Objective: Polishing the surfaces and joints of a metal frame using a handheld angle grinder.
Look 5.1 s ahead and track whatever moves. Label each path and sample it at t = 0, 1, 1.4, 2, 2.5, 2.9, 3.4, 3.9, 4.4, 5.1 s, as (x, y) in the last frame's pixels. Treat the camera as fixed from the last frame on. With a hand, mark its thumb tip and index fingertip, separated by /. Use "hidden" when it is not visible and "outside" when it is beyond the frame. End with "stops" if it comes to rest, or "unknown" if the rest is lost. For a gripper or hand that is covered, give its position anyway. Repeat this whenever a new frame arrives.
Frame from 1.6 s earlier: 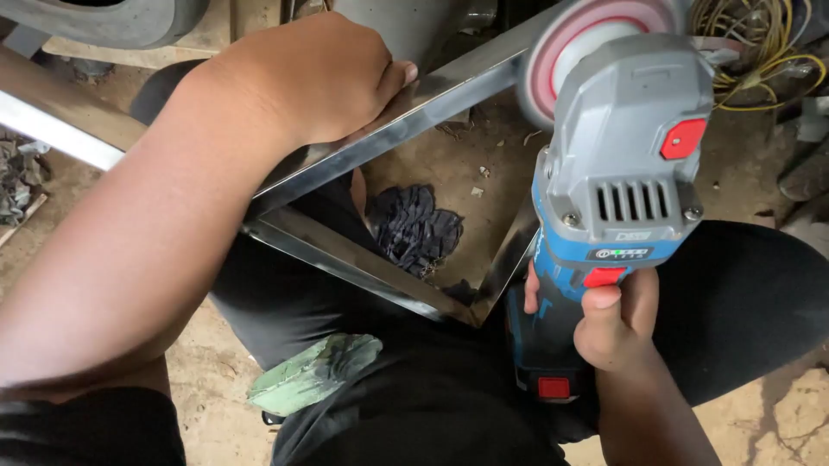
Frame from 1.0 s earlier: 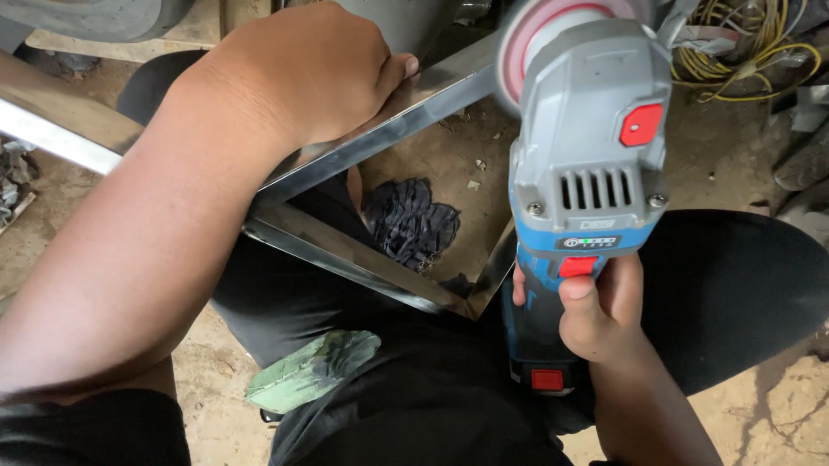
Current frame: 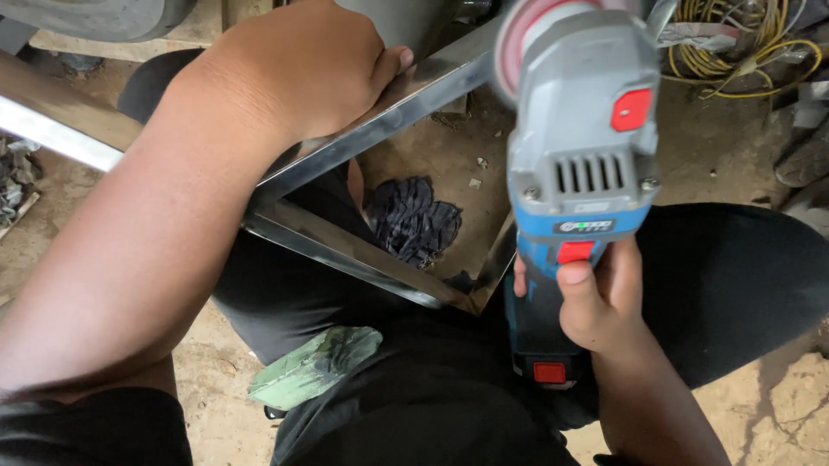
blue and gray cordless angle grinder: (580, 184) (535, 200) (579, 183) (586, 178) (546, 192) (575, 185) (596, 175) (518, 209) (633, 168) (746, 184)
left hand: (395, 48)/(343, 96) (405, 41)/(347, 90) (401, 45)/(347, 92) (397, 42)/(350, 92) (397, 39)/(350, 93) (400, 43)/(358, 85) (401, 48)/(366, 84) (402, 49)/(362, 81) (403, 51)/(367, 81) (394, 55)/(352, 84)
right hand: (564, 258)/(564, 201) (535, 275)/(538, 210) (563, 256)/(559, 198) (565, 252)/(568, 194) (541, 267)/(542, 212) (551, 268)/(558, 196) (572, 255)/(577, 189) (525, 291)/(534, 200) (598, 250)/(598, 177) (720, 270)/(721, 181)

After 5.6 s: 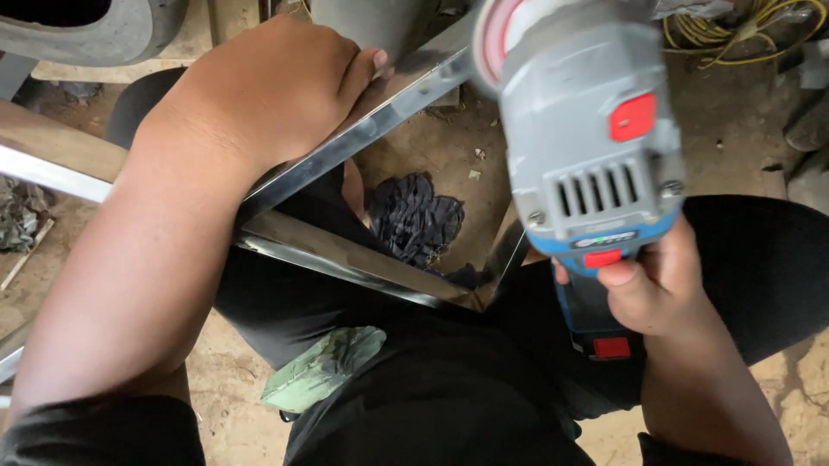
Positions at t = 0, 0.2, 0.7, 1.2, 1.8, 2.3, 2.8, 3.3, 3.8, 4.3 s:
blue and gray cordless angle grinder: (595, 197) (550, 212) (566, 195) (528, 211) (523, 213) (539, 202) (562, 188) (588, 179) (590, 176) (547, 196)
right hand: (602, 270)/(594, 208) (575, 281)/(579, 182) (581, 261)/(578, 192) (563, 278)/(557, 180) (554, 281)/(555, 177) (562, 272)/(558, 188) (576, 257)/(568, 195) (598, 247)/(578, 194) (594, 243)/(583, 188) (568, 269)/(559, 196)

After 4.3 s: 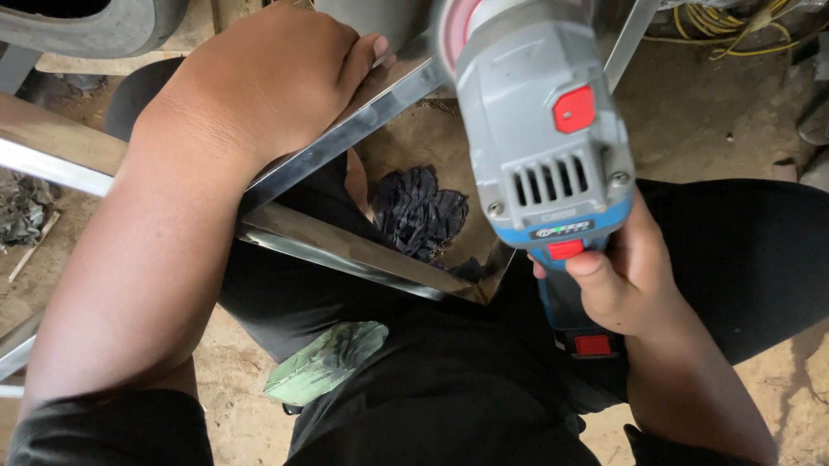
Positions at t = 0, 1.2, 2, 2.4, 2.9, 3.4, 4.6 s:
blue and gray cordless angle grinder: (551, 185) (553, 183) (692, 153) (603, 172) (623, 160) (603, 164) (546, 186)
right hand: (573, 259)/(563, 185) (574, 259)/(563, 191) (678, 240)/(659, 172) (604, 248)/(597, 186) (620, 237)/(607, 174) (612, 240)/(594, 174) (566, 256)/(562, 178)

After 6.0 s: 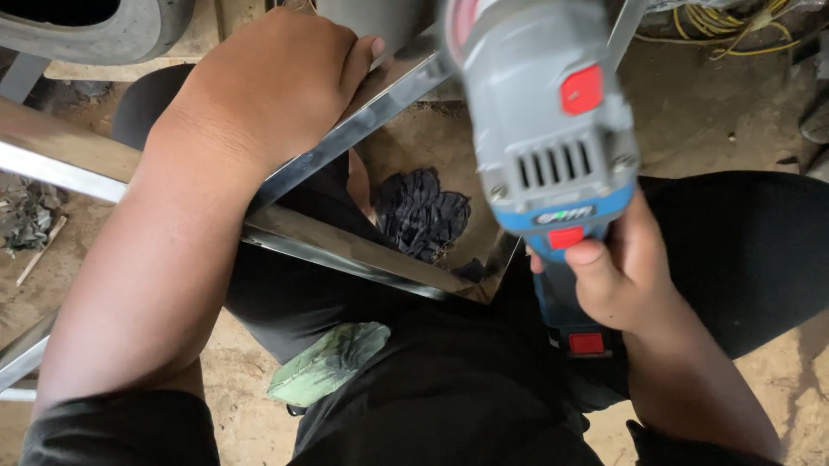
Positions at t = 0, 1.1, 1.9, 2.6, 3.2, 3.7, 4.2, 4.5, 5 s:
blue and gray cordless angle grinder: (554, 173) (519, 185) (560, 169) (560, 175) (537, 194) (538, 196) (579, 174) (529, 194) (530, 192)
left hand: (366, 41)/(328, 86) (369, 47)/(329, 82) (370, 45)/(326, 86) (366, 43)/(323, 86) (362, 38)/(324, 85) (362, 39)/(328, 87) (355, 40)/(339, 63) (358, 41)/(328, 85) (361, 39)/(330, 88)
right hand: (571, 241)/(563, 173) (548, 256)/(532, 184) (572, 242)/(563, 179) (575, 247)/(565, 184) (562, 265)/(555, 200) (563, 268)/(553, 200) (592, 246)/(563, 188) (555, 266)/(545, 186) (553, 265)/(546, 190)

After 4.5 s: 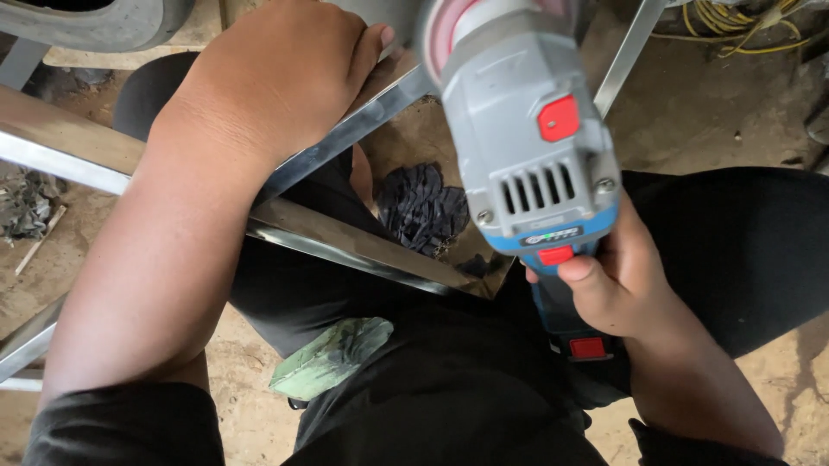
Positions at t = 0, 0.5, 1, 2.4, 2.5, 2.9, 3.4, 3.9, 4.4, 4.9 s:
blue and gray cordless angle grinder: (539, 192) (540, 189) (569, 178) (523, 201) (544, 189) (572, 172) (587, 166) (561, 178) (535, 190) (537, 177)
right hand: (564, 265)/(556, 184) (562, 264)/(556, 188) (583, 254)/(568, 191) (553, 267)/(551, 162) (566, 259)/(557, 195) (581, 246)/(570, 181) (592, 239)/(577, 183) (577, 252)/(562, 187) (559, 263)/(548, 188) (561, 251)/(547, 179)

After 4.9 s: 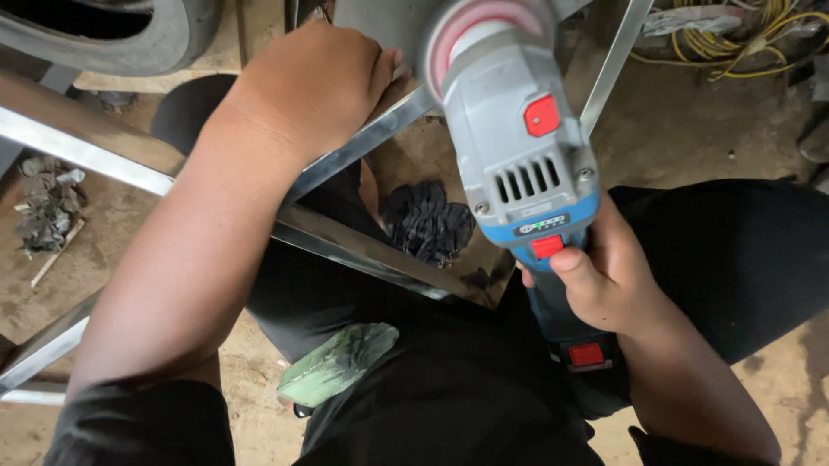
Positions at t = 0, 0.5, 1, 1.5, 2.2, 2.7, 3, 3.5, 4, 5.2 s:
blue and gray cordless angle grinder: (528, 185) (547, 166) (552, 161) (550, 165) (579, 157) (552, 174) (559, 170) (596, 154) (562, 169) (559, 166)
right hand: (553, 252)/(539, 187) (570, 236)/(550, 190) (570, 231)/(553, 190) (571, 235)/(555, 191) (589, 225)/(576, 178) (573, 243)/(557, 195) (578, 242)/(560, 191) (601, 226)/(585, 182) (577, 239)/(566, 185) (578, 239)/(564, 186)

